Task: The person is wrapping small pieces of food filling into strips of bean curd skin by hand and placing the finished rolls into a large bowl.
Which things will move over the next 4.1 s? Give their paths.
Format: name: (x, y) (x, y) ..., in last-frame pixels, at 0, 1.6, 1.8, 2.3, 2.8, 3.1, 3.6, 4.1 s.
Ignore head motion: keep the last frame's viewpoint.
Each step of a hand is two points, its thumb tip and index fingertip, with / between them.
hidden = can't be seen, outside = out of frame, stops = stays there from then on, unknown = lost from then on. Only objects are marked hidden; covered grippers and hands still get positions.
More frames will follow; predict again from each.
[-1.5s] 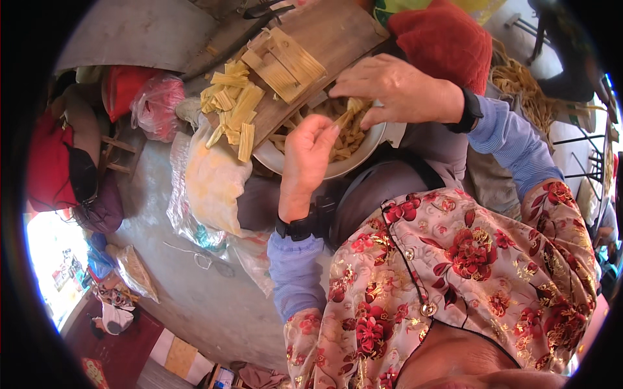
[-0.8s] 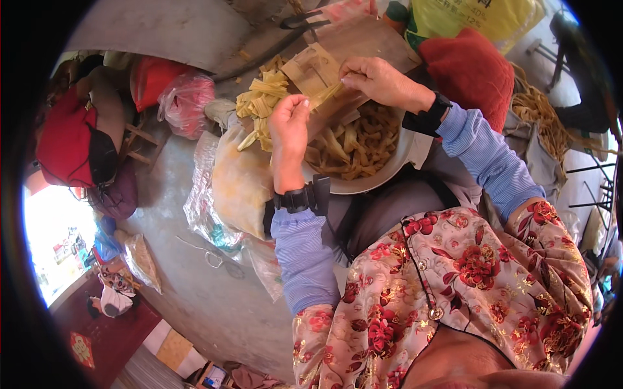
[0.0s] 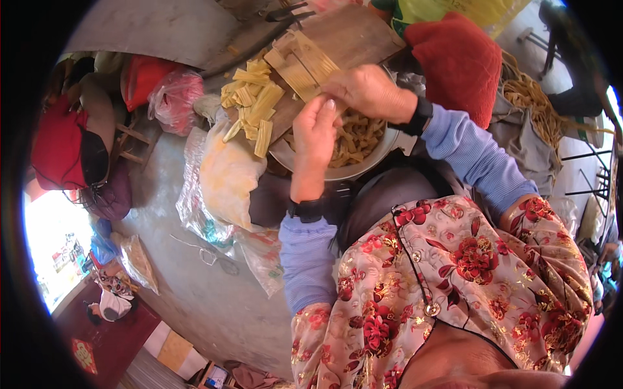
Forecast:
short bean curd skin strip: (333, 102) (357, 115) (354, 113) (361, 103) (351, 122) (362, 124) (357, 128) (358, 88)
left hand: (329, 104)/(332, 100) (352, 125)/(347, 109) (359, 124)/(351, 112) (359, 112)/(367, 116) (343, 148)/(347, 148) (346, 139)/(343, 145) (349, 135)/(352, 148) (317, 128)/(320, 142)
right hand: (332, 95)/(329, 88) (354, 110)/(345, 125) (355, 122)/(348, 123) (364, 96)/(361, 95) (376, 71)/(370, 56) (380, 121)/(377, 114) (370, 119)/(373, 119) (390, 83)/(398, 86)

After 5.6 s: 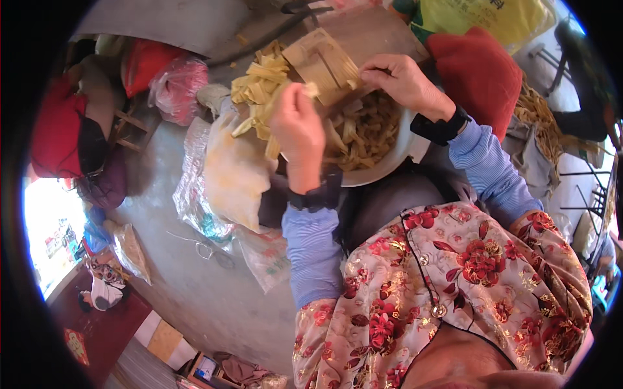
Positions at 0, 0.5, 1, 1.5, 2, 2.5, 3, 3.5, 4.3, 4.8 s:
long bean curd skin strip: hidden hidden (369, 161) (367, 256) (354, 222) (418, 199) (386, 182) (405, 140) (377, 81) (387, 114)
left hand: (297, 92)/(296, 85) (288, 102)/(278, 92) (354, 151)/(362, 139) (239, 315)/(286, 299) (208, 299)/(232, 292) (215, 265)/(224, 272) (389, 183)/(379, 155) (397, 152)/(405, 147) (381, 115)/(381, 110) (382, 124)/(380, 104)
right hand: (367, 79)/(362, 76) (346, 154)/(338, 144) (410, 198)/(390, 185) (435, 193)/(413, 171) (446, 176)/(444, 170) (554, 90)/(551, 77) (412, 173)/(409, 164) (410, 112)/(416, 121) (386, 94)/(378, 87) (384, 106)/(368, 119)

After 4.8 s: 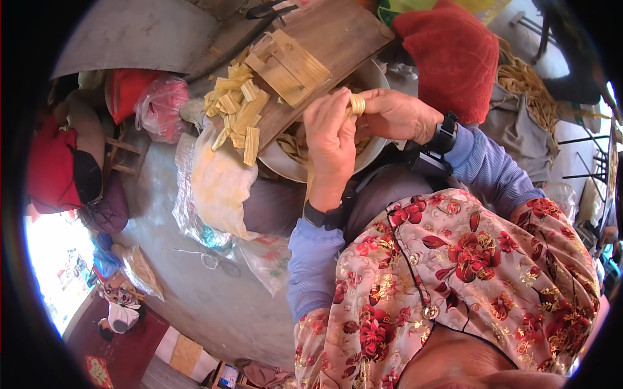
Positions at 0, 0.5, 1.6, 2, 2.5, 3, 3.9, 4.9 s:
long bean curd skin strip: (356, 103) (352, 88) (292, 80) (307, 103) (332, 127) (329, 92) (343, 107) (330, 108)
left hand: (353, 114)/(347, 94) (351, 105)/(361, 108) (278, 85)/(280, 82) (296, 101)/(299, 102) (302, 93)/(314, 92) (334, 107)/(335, 102) (338, 122)/(350, 125) (320, 116)/(323, 125)
right hand: (351, 96)/(338, 112) (354, 79)/(352, 76) (313, 58)/(307, 56) (323, 89)/(319, 81) (323, 118)/(324, 131) (334, 88)/(340, 85) (343, 85)/(339, 85) (339, 106)/(342, 107)

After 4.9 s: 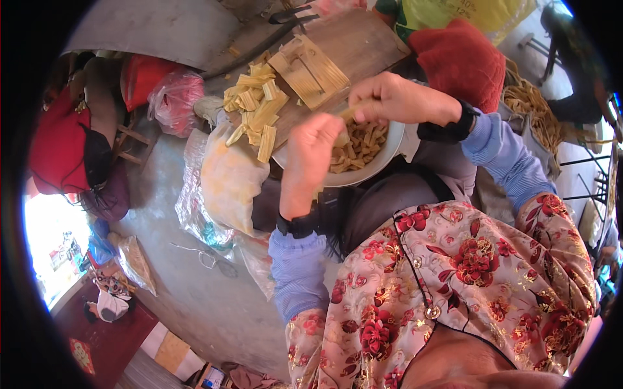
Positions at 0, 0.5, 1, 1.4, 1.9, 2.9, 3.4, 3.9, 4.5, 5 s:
long bean curd skin strip: (347, 115) (311, 84) (324, 106) (332, 133) (349, 99) (347, 120) (363, 129) (318, 91) (326, 112) (345, 133)
left hand: (337, 121)/(338, 130) (303, 84)/(300, 83) (322, 108)/(325, 106) (322, 108)/(331, 107) (358, 116)/(359, 102) (343, 134)/(342, 131) (356, 140)/(350, 148) (309, 99)/(314, 102) (316, 105)/(317, 107) (326, 108)/(336, 107)
right hand: (355, 113)/(358, 115) (325, 74)/(327, 70) (333, 95)/(325, 83) (342, 132)/(340, 138) (352, 97)/(356, 94) (363, 94)/(355, 70) (373, 131)/(369, 123) (340, 86)/(337, 88) (338, 102)/(329, 86) (336, 130)/(340, 144)

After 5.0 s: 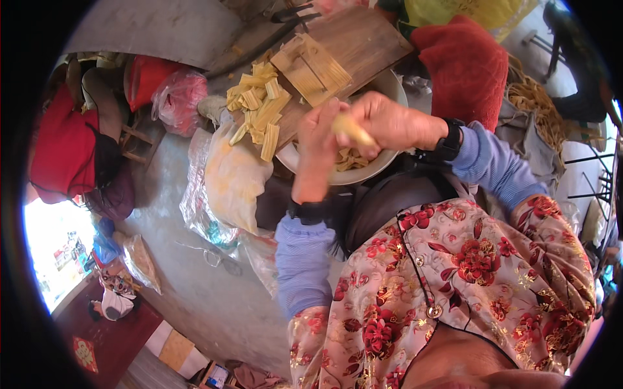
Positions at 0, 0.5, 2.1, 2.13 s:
long bean curd skin strip: (350, 129) (355, 101) (319, 82) (319, 82)
left hand: (332, 104)/(342, 103) (351, 115)/(350, 103) (307, 85)/(311, 86) (304, 82)/(308, 83)
right hand: (341, 126)/(345, 140) (352, 101)/(355, 102) (340, 66)/(336, 65) (338, 64)/(333, 62)

